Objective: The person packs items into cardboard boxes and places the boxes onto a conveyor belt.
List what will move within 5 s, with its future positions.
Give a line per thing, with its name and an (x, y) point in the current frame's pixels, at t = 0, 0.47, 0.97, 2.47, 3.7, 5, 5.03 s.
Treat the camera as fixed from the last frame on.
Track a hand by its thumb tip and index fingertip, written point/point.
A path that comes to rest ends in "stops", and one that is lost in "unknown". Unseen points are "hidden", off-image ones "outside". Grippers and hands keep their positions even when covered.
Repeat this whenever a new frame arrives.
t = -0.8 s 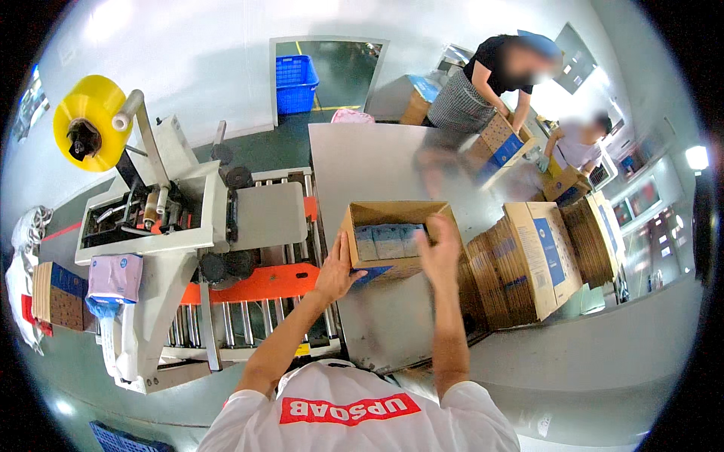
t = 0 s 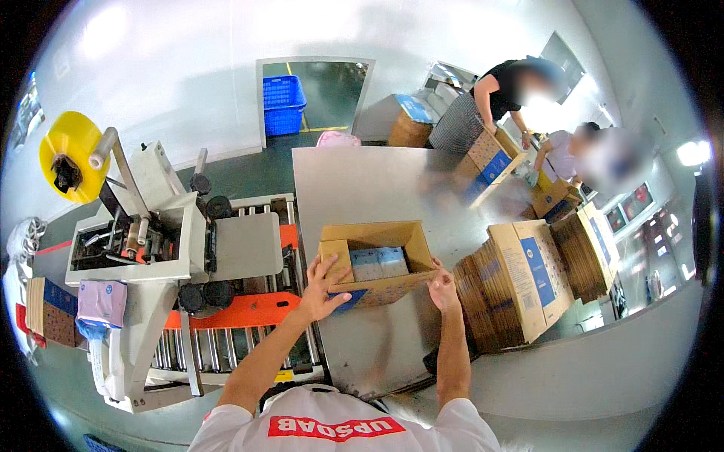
brown cardboard box with blue label: (377, 267) (376, 266) (373, 261) (371, 272) (369, 267) (257, 280) (257, 280)
left hand: (349, 297)/(348, 270) (347, 299)/(346, 274) (341, 269)/(338, 259) (334, 254)/(320, 245) (348, 281)/(364, 232) (323, 386)/(321, 369) (319, 391)/(317, 374)
right hand: (433, 278)/(431, 262) (420, 279)/(416, 258) (424, 261)/(421, 247) (393, 268)/(401, 259) (411, 241)/(417, 233) (344, 339)/(351, 334) (343, 342)/(351, 336)

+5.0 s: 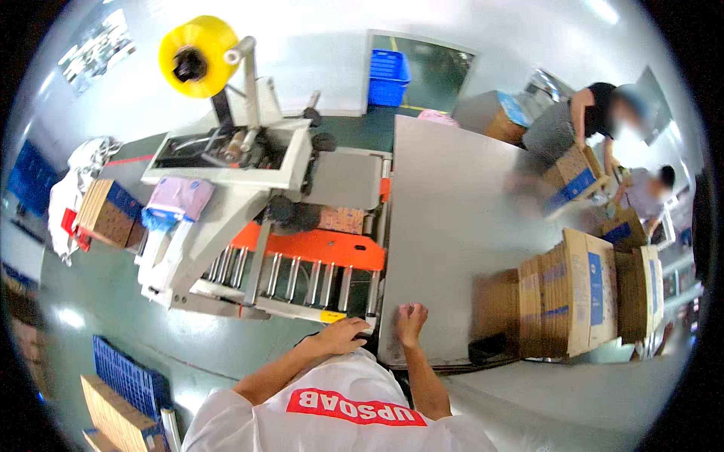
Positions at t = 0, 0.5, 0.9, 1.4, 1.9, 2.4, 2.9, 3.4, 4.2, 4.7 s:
brown cardboard box with blue label: (340, 219) (340, 219) (340, 219) (340, 219) (340, 219) (175, 185) (172, 184) (162, 187) (137, 194) (127, 205)
left hand: (362, 342)/(366, 326) (324, 364)/(321, 347) (281, 370)/(277, 353) (192, 384)/(187, 376) (153, 349)/(151, 347) (125, 323)/(125, 319) (97, 290)/(97, 286) (80, 221)/(77, 218) (91, 202)/(88, 203) (92, 203)/(89, 202)
right hand: (399, 305)/(407, 302) (390, 312)/(393, 313) (283, 349)/(298, 352) (173, 359)/(182, 355) (135, 289)/(136, 291) (153, 190)/(153, 155) (156, 187)/(164, 165) (151, 197)/(155, 175) (120, 219)/(117, 210) (132, 180)/(145, 173)

